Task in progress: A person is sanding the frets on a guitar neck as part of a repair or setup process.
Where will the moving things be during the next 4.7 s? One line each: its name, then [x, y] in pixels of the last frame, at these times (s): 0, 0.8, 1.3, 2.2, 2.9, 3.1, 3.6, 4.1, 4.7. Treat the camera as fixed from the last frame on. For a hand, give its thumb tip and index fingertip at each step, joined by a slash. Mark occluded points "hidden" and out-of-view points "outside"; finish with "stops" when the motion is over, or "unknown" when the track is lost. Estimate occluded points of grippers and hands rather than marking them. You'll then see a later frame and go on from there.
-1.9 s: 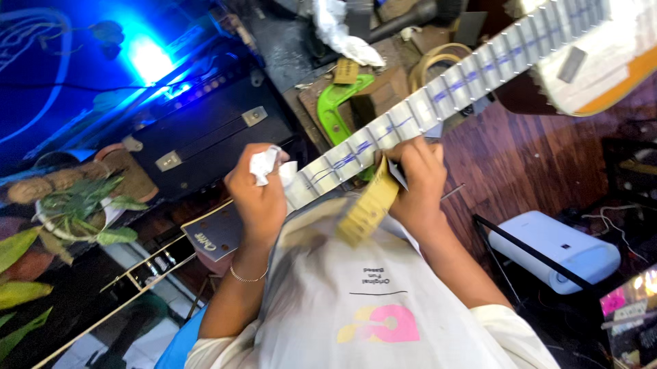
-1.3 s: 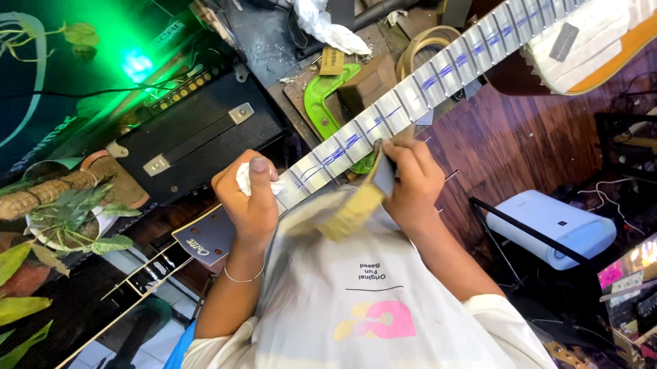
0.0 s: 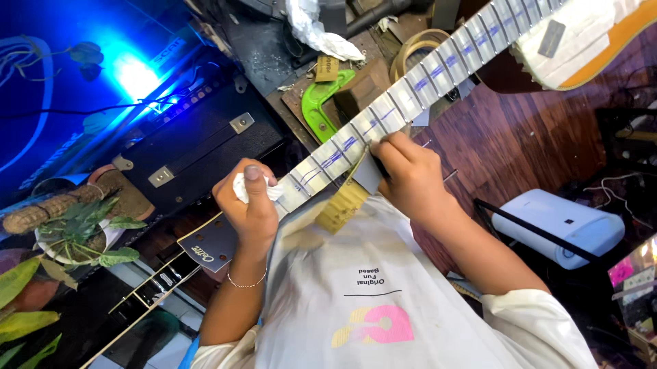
yellow-backed gray sandpaper strip: [351, 194] [342, 180] [329, 168] [351, 194] [350, 190] [323, 160] [345, 189] [342, 181] [356, 198]
right hand: [385, 162]/[375, 156] [375, 158]/[369, 147] [360, 146]/[359, 131] [385, 167]/[374, 160] [382, 161]/[375, 159] [357, 132]/[356, 123] [381, 157]/[373, 147] [377, 158]/[370, 147] [386, 166]/[377, 158]

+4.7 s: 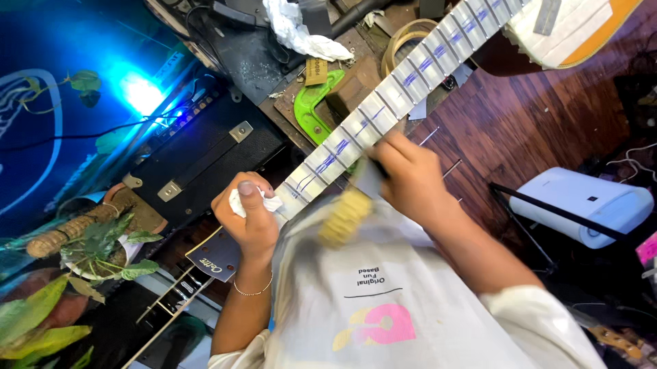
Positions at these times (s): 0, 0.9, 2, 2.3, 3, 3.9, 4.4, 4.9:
yellow-backed gray sandpaper strip: [354, 202] [330, 179] [318, 168] [322, 165] [316, 169] [360, 213] [460, 236] [552, 201]
left hand: [242, 176]/[271, 202] [241, 176]/[270, 201] [238, 176]/[264, 205] [238, 181]/[263, 207] [240, 182]/[264, 216] [220, 195]/[264, 211] [317, 76]/[338, 96] [386, 75]/[368, 64]
right hand: [383, 167]/[373, 160] [345, 141]/[351, 135] [344, 132]/[347, 126] [347, 141]/[347, 127] [354, 142]/[347, 131] [390, 196]/[383, 182] [440, 200]/[452, 207] [491, 197]/[498, 204]

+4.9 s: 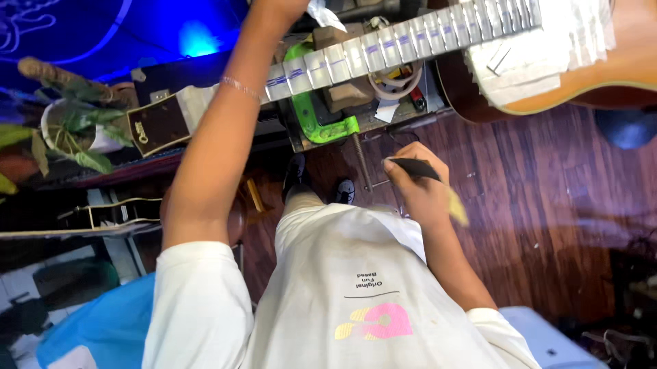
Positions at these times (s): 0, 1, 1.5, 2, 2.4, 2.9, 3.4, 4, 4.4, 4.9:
yellow-backed gray sandpaper strip: [434, 182] [378, 196] [375, 209] [385, 228] [391, 226] [393, 184] [408, 166] [393, 158] [404, 168] [411, 161]
left hand: outside [323, 183]/[320, 166] [330, 190]/[323, 173] [342, 197]/[338, 185] [346, 198]/[335, 177] [331, 188]/[331, 179] [318, 188]/[321, 178] [343, 199]/[338, 185] [346, 193]/[345, 185] [352, 183]/[349, 167]
right hand: [386, 160]/[389, 168] [324, 194]/[320, 168] [332, 202]/[333, 180] [338, 214]/[341, 189] [345, 209]/[344, 190] [334, 191]/[334, 184] [350, 174]/[355, 179] [348, 197]/[343, 169] [351, 184]/[349, 182] [357, 170]/[355, 171]

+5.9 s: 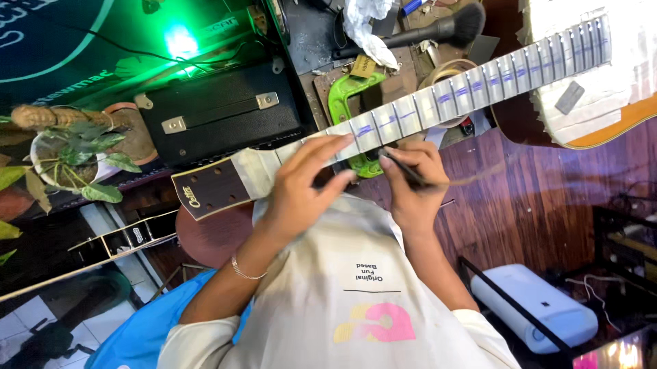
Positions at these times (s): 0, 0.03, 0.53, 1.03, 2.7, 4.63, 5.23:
yellow-backed gray sandpaper strip: [436, 184] [423, 186] [412, 170] [365, 120] [390, 134] [391, 131] [362, 108]
left hand: [351, 169]/[351, 136] [340, 164]/[341, 133] [308, 139]/[314, 127] [323, 163]/[313, 118] unknown
right hand: [381, 157]/[390, 152] [376, 156]/[385, 151] [356, 141]/[359, 139] [346, 123]/[352, 121] [349, 135]/[354, 133] [349, 139]/[355, 135] [340, 128]/[352, 121]

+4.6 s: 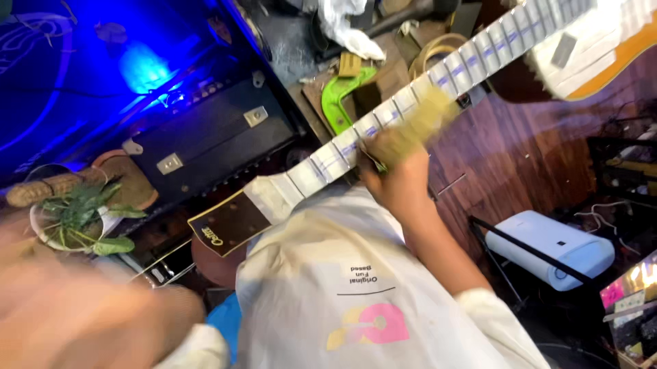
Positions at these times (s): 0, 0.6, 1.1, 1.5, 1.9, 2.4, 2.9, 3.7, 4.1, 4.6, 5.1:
yellow-backed gray sandpaper strip: [409, 135] [369, 115] [405, 161] [411, 182] [382, 165] [438, 159] [514, 243] [522, 310] outside outside outside
right hand: [366, 151]/[372, 147] [352, 140]/[362, 131] [366, 163]/[379, 157] [371, 171]/[379, 166] [366, 158]/[376, 155] [383, 152]/[386, 149] [471, 215]/[471, 215] [496, 277]/[501, 275] [568, 368]/[569, 359] outside outside

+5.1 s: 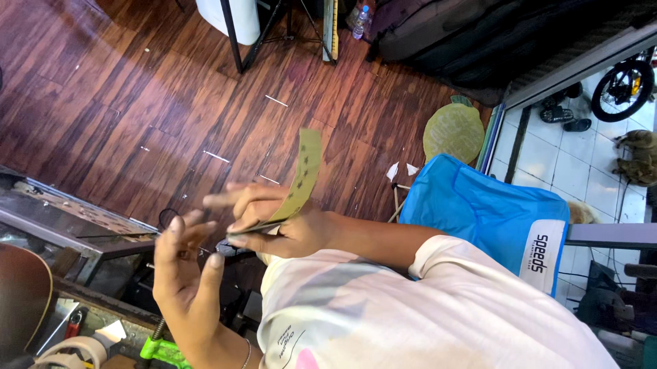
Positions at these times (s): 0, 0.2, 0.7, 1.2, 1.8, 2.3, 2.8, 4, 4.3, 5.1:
yellow-backed gray sandpaper strip: [301, 188] [296, 186] [251, 221] [126, 313] outside [154, 121] outside [140, 112] [140, 272] outside
left hand: [215, 256]/[177, 221] [212, 267]/[162, 228] [183, 304]/[135, 275] outside outside [153, 230]/[91, 228] [213, 35]/[164, 16] [201, 186]/[133, 220] [213, 342]/outside outside
right hand: [237, 241]/[231, 234] [233, 245]/[227, 236] [185, 288]/[178, 288] outside outside [147, 211]/[145, 213] [199, 28]/[201, 36] [191, 191]/[184, 195] [204, 322]/[198, 321] outside

